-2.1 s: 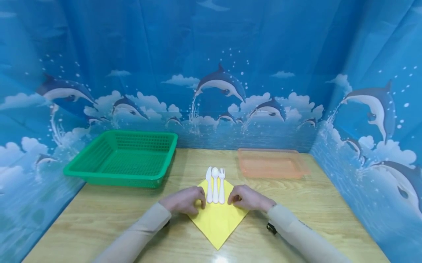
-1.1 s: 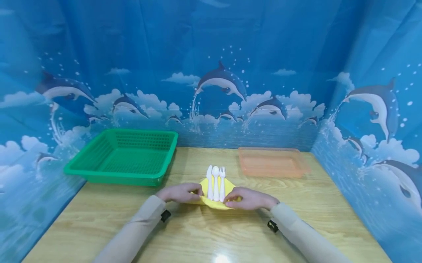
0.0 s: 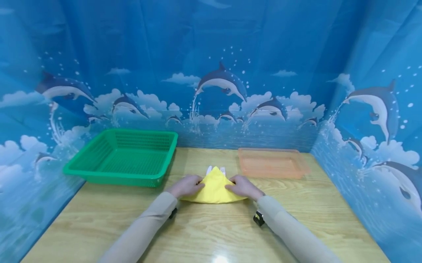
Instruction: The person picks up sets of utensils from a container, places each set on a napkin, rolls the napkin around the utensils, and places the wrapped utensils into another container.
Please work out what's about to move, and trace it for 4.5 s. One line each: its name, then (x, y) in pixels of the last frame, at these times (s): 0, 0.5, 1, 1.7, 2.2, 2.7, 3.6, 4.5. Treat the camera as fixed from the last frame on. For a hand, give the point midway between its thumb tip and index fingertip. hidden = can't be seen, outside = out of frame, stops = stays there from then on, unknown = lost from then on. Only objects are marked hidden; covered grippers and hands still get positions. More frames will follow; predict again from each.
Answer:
left hand: (202, 188) (201, 187) (218, 188) (223, 198) (224, 200) (223, 202) unknown
right hand: (227, 189) (228, 186) (228, 187) (227, 188) (230, 194) (225, 192) (227, 202) (233, 192)

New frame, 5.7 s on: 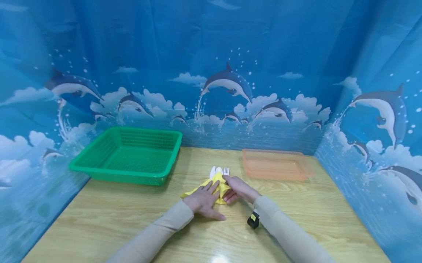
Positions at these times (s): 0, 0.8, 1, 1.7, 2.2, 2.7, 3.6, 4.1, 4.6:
yellow napkin: (220, 189) (218, 190) (217, 191) (215, 190) (214, 190) (216, 191) (213, 192) (210, 190) (208, 192)
left hand: (222, 205) (218, 190) (217, 187) (208, 193) (211, 194) (208, 197) (206, 199) (206, 199) (200, 200)
right hand: (220, 184) (220, 194) (220, 194) (219, 195) (215, 191) (215, 185) (212, 187) (209, 188) (208, 189)

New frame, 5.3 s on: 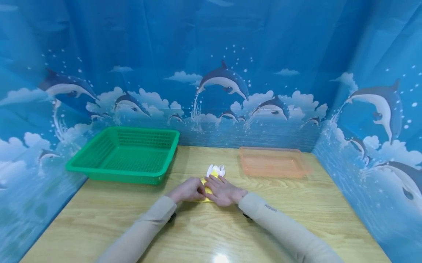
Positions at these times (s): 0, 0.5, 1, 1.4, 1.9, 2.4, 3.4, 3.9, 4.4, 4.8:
yellow napkin: (208, 189) (208, 190) (205, 189) (205, 189) (209, 189) (211, 190) (215, 191) (218, 190) (219, 187) (218, 186)
left hand: (204, 199) (202, 197) (198, 195) (199, 193) (203, 193) (209, 194) (215, 191) (219, 189) (218, 190) (216, 195)

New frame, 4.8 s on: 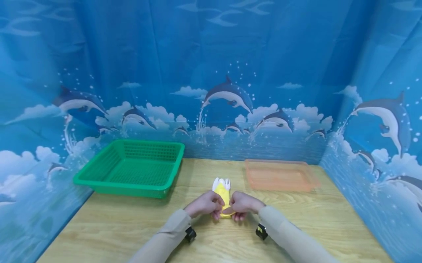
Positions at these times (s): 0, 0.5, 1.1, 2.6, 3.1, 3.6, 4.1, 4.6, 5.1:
yellow napkin: (224, 200) (221, 201) (222, 200) (221, 191) (221, 192) (220, 190) (218, 186) (218, 185) (219, 183)
white plastic cutlery set: (222, 185) (222, 185) (221, 184) (220, 170) (220, 171) (219, 169) (214, 167) stops
left hand: (222, 209) (214, 206) (222, 208) (226, 201) (227, 201) (226, 196) (224, 192) (224, 187) (226, 185)
right hand: (227, 215) (227, 214) (227, 215) (230, 207) (230, 209) (229, 204) (229, 198) (228, 193) (229, 188)

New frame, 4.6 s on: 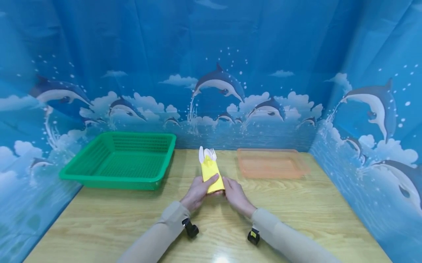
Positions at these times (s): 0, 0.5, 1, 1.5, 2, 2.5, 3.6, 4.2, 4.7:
white plastic cutlery set: (208, 156) (208, 155) (211, 156) (210, 154) (209, 151) (212, 150) (212, 149) (213, 150) (208, 147)
right hand: (221, 183) (222, 178) (219, 183) (216, 185) (217, 179) (218, 169) (218, 159) (219, 158) (218, 164)

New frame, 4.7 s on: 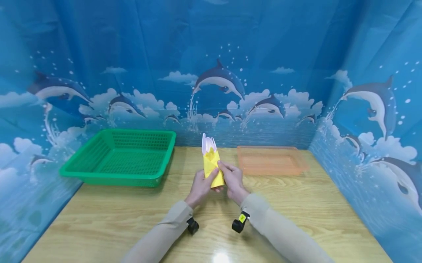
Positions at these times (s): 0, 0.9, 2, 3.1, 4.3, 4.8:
yellow napkin: (212, 168) (211, 166) (206, 164) (179, 147) (149, 156) (155, 161)
white plastic cutlery set: (208, 145) (205, 143) (200, 142) (176, 122) (153, 138) (160, 148)
left hand: (219, 171) (217, 169) (212, 168) (185, 151) (148, 162) (152, 165)
right hand: (218, 162) (217, 167) (215, 176) (222, 170) (231, 157) (232, 157)

